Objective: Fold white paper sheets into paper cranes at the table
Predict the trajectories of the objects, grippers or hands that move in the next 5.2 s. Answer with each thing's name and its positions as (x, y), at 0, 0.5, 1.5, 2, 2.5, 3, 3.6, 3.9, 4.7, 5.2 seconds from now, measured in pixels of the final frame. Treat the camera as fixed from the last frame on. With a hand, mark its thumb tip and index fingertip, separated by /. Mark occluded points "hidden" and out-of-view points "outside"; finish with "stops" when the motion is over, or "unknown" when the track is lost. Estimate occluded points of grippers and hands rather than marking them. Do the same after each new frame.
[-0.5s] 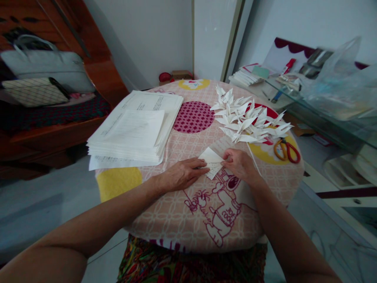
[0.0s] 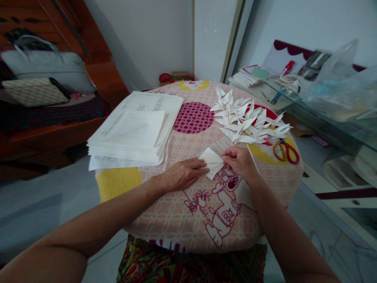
small folded white paper: (211, 163) (208, 161) (212, 163) (212, 157) (204, 160) (208, 157) (205, 167) (203, 169) (205, 165) (203, 163)
left hand: (200, 175)/(210, 172) (199, 177)/(207, 174) (198, 177)/(206, 175) (196, 158)/(199, 156) (203, 160)/(201, 160) (197, 158)/(198, 158) (194, 175)/(198, 174) (195, 175)/(201, 174) (204, 182)/(201, 178) (199, 172)/(197, 174)
right hand: (223, 158)/(222, 158) (211, 168)/(210, 167) (220, 156)/(222, 162) (220, 157)/(226, 163) (215, 159)/(220, 167) (222, 156)/(219, 157) (219, 168)/(216, 171) (217, 172)/(206, 172) (209, 176)/(208, 179) (208, 169)/(207, 174)

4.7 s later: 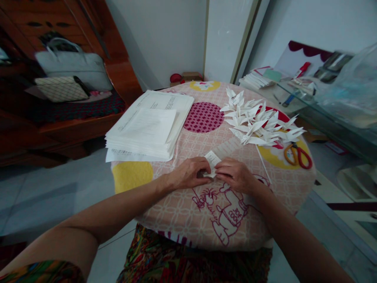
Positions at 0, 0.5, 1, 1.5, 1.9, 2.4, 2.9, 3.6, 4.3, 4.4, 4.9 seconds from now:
left hand: (211, 181)/(209, 176) (207, 170)/(204, 172) (204, 168)/(203, 171) (204, 177)/(206, 178) (201, 184)/(208, 180) (200, 185)/(210, 177) (200, 183)/(210, 175) (202, 184)/(210, 176) stops
right hand: (216, 175)/(215, 178) (216, 168)/(215, 172) (215, 166)/(211, 165) (215, 167)/(213, 167) (215, 167)/(213, 166) (215, 167)/(213, 167) (214, 168)/(213, 167) (214, 167)/(213, 168) (213, 167)/(212, 167) (213, 167)/(212, 166) (229, 160)/(227, 164)

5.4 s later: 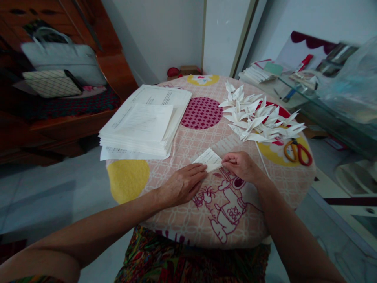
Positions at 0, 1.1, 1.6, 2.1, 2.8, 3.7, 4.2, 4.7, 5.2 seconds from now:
small folded white paper: (210, 160) (210, 160) (211, 160) (206, 159) (207, 161) (212, 160) (212, 162) (212, 152) (214, 158)
left hand: (201, 183)/(209, 175) (208, 187)/(213, 173) (209, 186)/(213, 173) (201, 179)/(208, 175) (195, 180)/(206, 177) (205, 166)/(205, 151) (205, 165)/(202, 164) (210, 150)/(205, 144) (212, 158)/(210, 138)
right hand: (225, 164)/(224, 168) (218, 167)/(224, 167) (232, 162)/(232, 163) (215, 168)/(210, 167) (216, 168)/(214, 167) (219, 164)/(221, 162) (219, 169)/(219, 170) (210, 163)/(211, 162) (218, 154)/(220, 157)

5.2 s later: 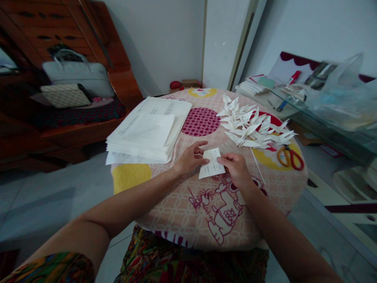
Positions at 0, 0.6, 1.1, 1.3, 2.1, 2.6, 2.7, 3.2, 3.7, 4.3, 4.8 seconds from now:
small folded white paper: (212, 163) (208, 171) (208, 172) (210, 170) (211, 169) (212, 169) (211, 169) (212, 168) (212, 168) (212, 167) (207, 168)
left hand: (210, 162)/(208, 144) (207, 167)/(220, 157) (204, 170)/(211, 170) (205, 174)/(213, 171) (209, 169)/(207, 171) (209, 169)/(206, 172) (209, 168)/(206, 171) (209, 169)/(206, 169) (209, 169)/(206, 169) (210, 168)/(206, 169) (195, 165)/(194, 168)
right hand: (216, 159)/(218, 162) (220, 169)/(212, 171) (214, 178)/(213, 180) (214, 178)/(212, 181) (214, 176)/(215, 181) (216, 172)/(218, 180) (215, 172)/(218, 180) (214, 176)/(213, 179) (216, 175)/(213, 177) (214, 177)/(211, 180) (214, 178)/(211, 180)

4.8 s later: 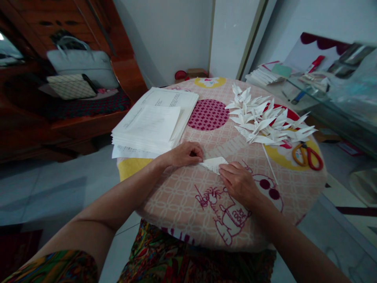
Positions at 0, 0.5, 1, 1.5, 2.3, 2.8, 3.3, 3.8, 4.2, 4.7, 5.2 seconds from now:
left hand: (202, 160)/(200, 164) (200, 161)/(199, 164) (199, 162)/(199, 164) (193, 160)/(198, 163) (211, 165)/(209, 166) (210, 165)/(208, 166) (210, 164)/(208, 166) (202, 161)/(200, 163) (202, 161)/(200, 163) (202, 162)/(200, 163) (197, 161)/(200, 160)
right hand: (222, 175)/(218, 177) (222, 175)/(217, 177) (222, 177)/(214, 172) (221, 176)/(212, 171) (221, 176)/(215, 174) (222, 176)/(220, 179) (222, 176)/(218, 177) (220, 176)/(216, 176) (212, 175)/(207, 168) (218, 178)/(215, 177) (223, 180)/(219, 180)

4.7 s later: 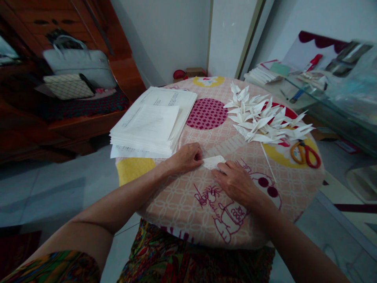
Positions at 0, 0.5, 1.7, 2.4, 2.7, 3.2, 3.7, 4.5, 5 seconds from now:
small folded white paper: (213, 162) (214, 163) (224, 149) (221, 148) (221, 148) (220, 150) (220, 149) (219, 150) (214, 161)
left hand: (201, 161)/(199, 162) (196, 161)/(199, 159) (220, 152)/(216, 154) (222, 154)/(218, 156) (223, 154)/(218, 157) (224, 153)/(220, 159) (225, 154)/(220, 158) (223, 148)/(216, 157) (213, 162)/(216, 151)
right hand: (217, 177)/(214, 176) (222, 179)/(218, 179) (233, 155)/(238, 143) (223, 146)/(226, 152) (223, 146)/(226, 154) (224, 145)/(227, 155) (225, 149)/(226, 153) (225, 151)/(224, 145) (220, 161)/(223, 164)

